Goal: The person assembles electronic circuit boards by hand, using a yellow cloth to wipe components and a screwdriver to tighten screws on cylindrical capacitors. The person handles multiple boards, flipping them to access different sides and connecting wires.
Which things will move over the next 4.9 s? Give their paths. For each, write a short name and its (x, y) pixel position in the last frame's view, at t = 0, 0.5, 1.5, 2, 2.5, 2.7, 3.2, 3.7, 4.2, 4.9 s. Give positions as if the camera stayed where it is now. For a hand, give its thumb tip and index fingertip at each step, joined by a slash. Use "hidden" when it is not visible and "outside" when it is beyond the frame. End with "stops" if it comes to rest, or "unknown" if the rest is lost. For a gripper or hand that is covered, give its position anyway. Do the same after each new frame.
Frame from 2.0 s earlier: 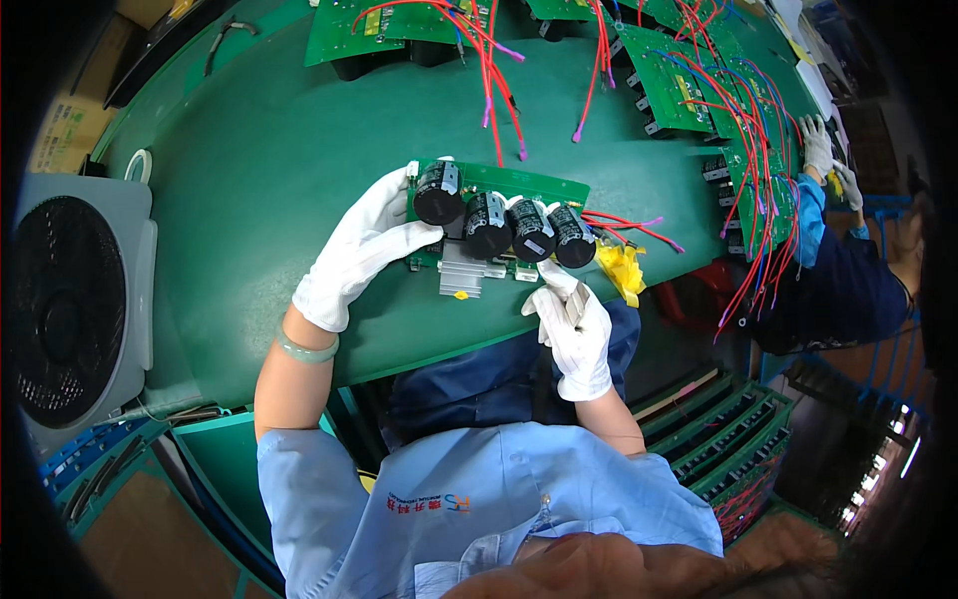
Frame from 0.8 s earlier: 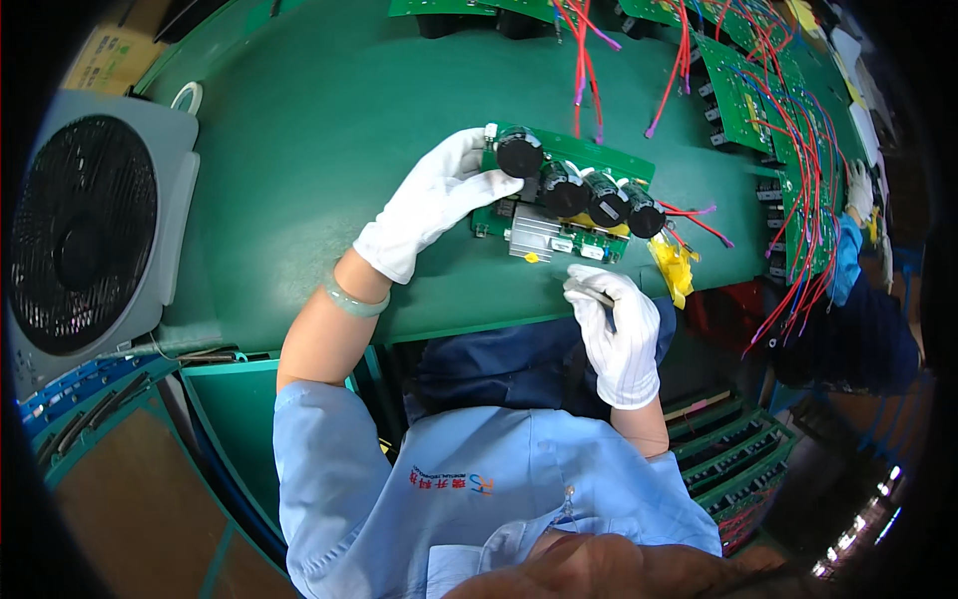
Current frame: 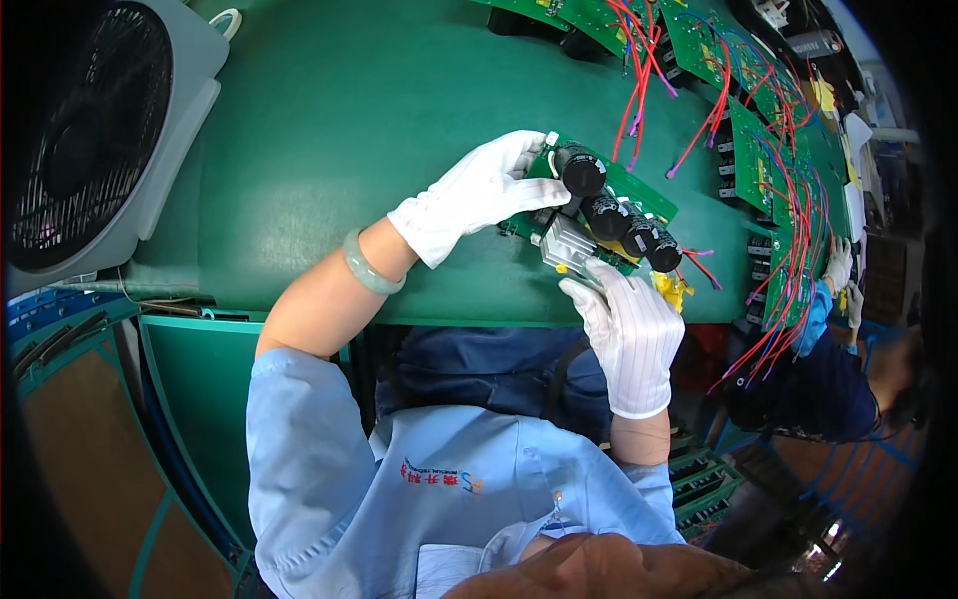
green circuit board with four black capacitors: (594, 210) (592, 210) (583, 211) (584, 212) (580, 212) (572, 212) (563, 198) stops
flat metal blade with taped handle: (587, 279) (622, 300) (668, 331) (662, 340) (634, 321) (631, 293) (608, 261) stops
left hand: (566, 193)/(567, 154) (564, 197)/(561, 153) (556, 192)/(536, 145) (556, 189)/(539, 146) (558, 190)/(527, 148) (550, 184)/(520, 142) (536, 164)/(510, 115) (535, 166)/(510, 114) (541, 167)/(512, 114) (542, 171)/(516, 115)
right hand: (577, 284)/(601, 274) (541, 298)/(588, 328) (660, 329)/(677, 332) (661, 356)/(669, 333) (623, 330)/(636, 309) (636, 309)/(643, 276) (625, 290)/(625, 252) stops

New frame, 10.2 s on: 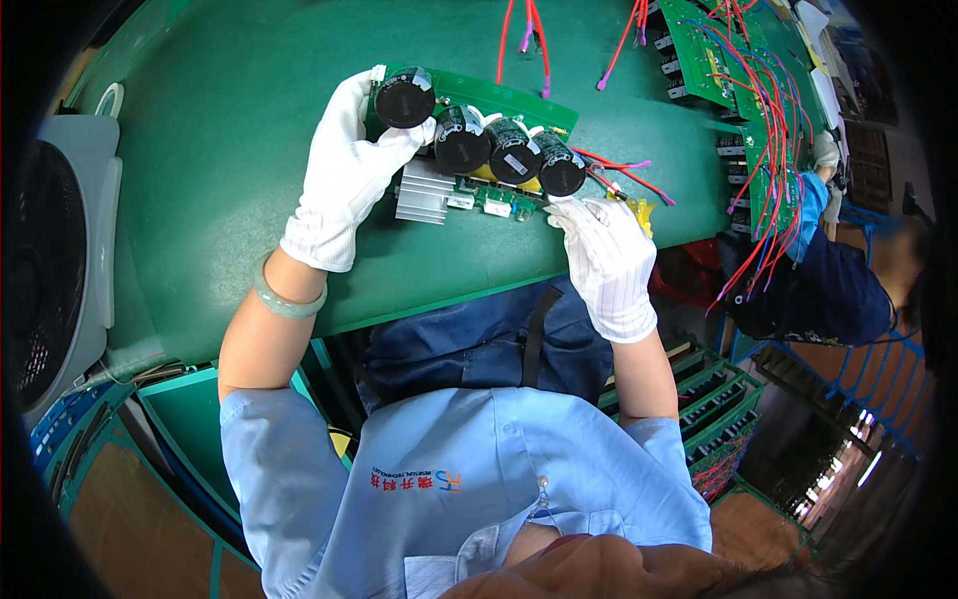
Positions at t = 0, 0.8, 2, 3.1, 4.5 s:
green circuit board with four black capacitors: (473, 148) (475, 150) (472, 135) (389, 39) (479, 153)
flat metal blade with taped handle: (546, 208) (583, 223) (581, 271) (562, 201) (552, 220)
left hand: (431, 127)/(392, 74) (432, 127)/(391, 76) (419, 130)/(368, 62) (300, 72)/(300, 56) (437, 134)/(404, 100)
right hand: (574, 231)/(561, 201) (606, 239)/(600, 211) (585, 281)/(594, 266) (547, 137)/(513, 124) (580, 243)/(568, 202)

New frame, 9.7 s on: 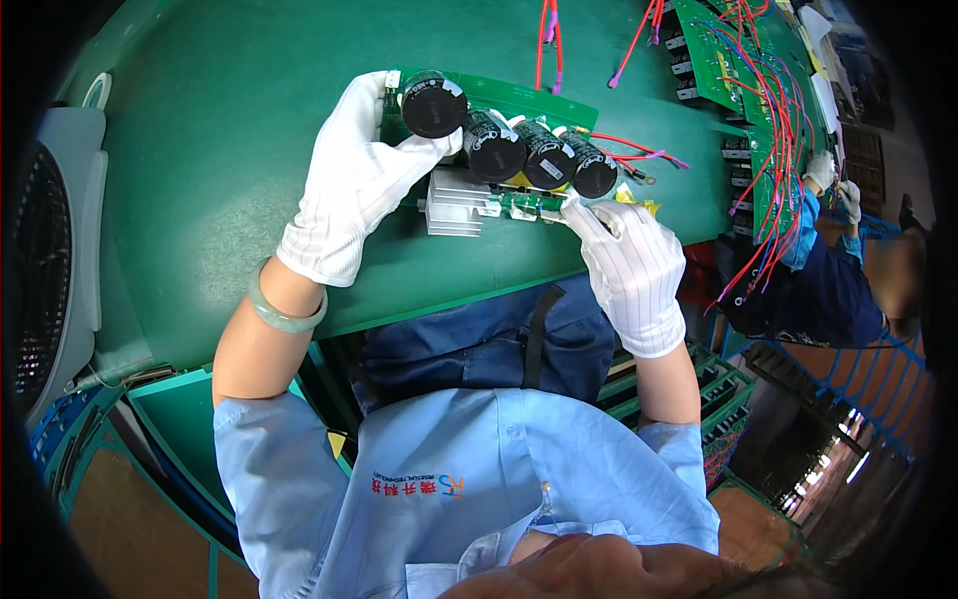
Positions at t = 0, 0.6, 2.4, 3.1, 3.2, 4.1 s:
flat metal blade with taped handle: (551, 216) (554, 219) (552, 219) (548, 226) (552, 227) (647, 263)
left hand: (452, 138)/(412, 80) (450, 137)/(408, 81) (452, 160)/(413, 98) (444, 154)/(408, 101) (444, 154)/(405, 103) (443, 142)/(405, 93)
right hand: (595, 243)/(572, 203) (586, 243)/(575, 201) (551, 225)/(574, 226) (528, 231)/(557, 212) (531, 229)/(559, 212) (650, 273)/(647, 272)

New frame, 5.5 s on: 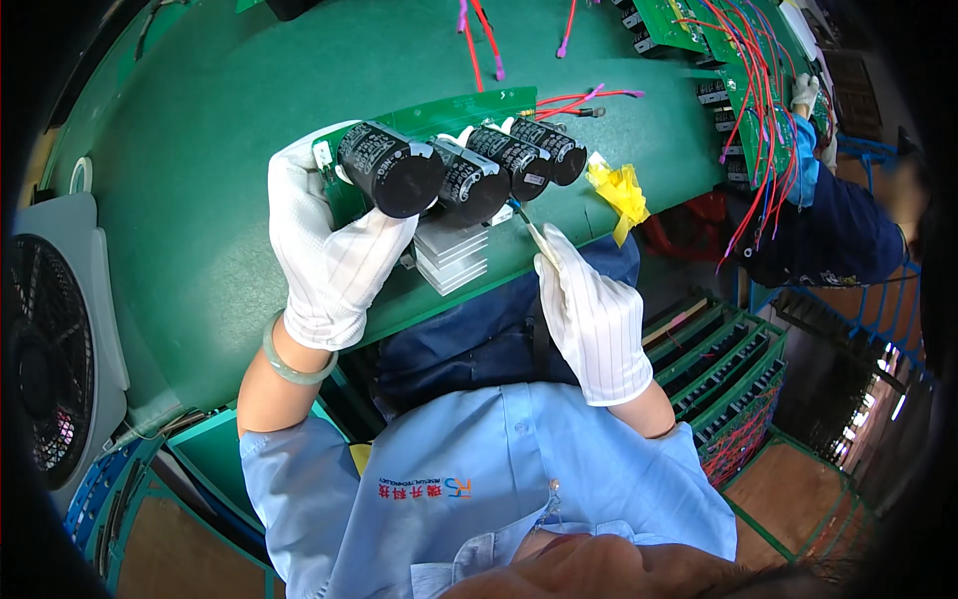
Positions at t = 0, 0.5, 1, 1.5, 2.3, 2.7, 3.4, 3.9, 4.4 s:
green circuit board with four black capacitors: (449, 180) (441, 169) (426, 152) (426, 151) (435, 148) (438, 140) (441, 139) stops
flat metal blade with taped handle: (539, 240) (564, 261) (648, 266) (491, 298) (531, 247) (520, 207) (505, 196) (499, 192) (494, 193)
left hand: (413, 192)/(354, 140) (408, 174)/(349, 126) (366, 140)/(334, 107) (369, 139)/(341, 109) (383, 138)/(349, 107) (390, 129)/(356, 108) (395, 130)/(358, 107) stops
right hand: (548, 267)/(556, 225) (572, 284)/(576, 252) (642, 279)/(649, 242) (533, 284)/(512, 266) (544, 253)/(524, 221) (545, 223)/(518, 185) (541, 209)/(505, 175) stops

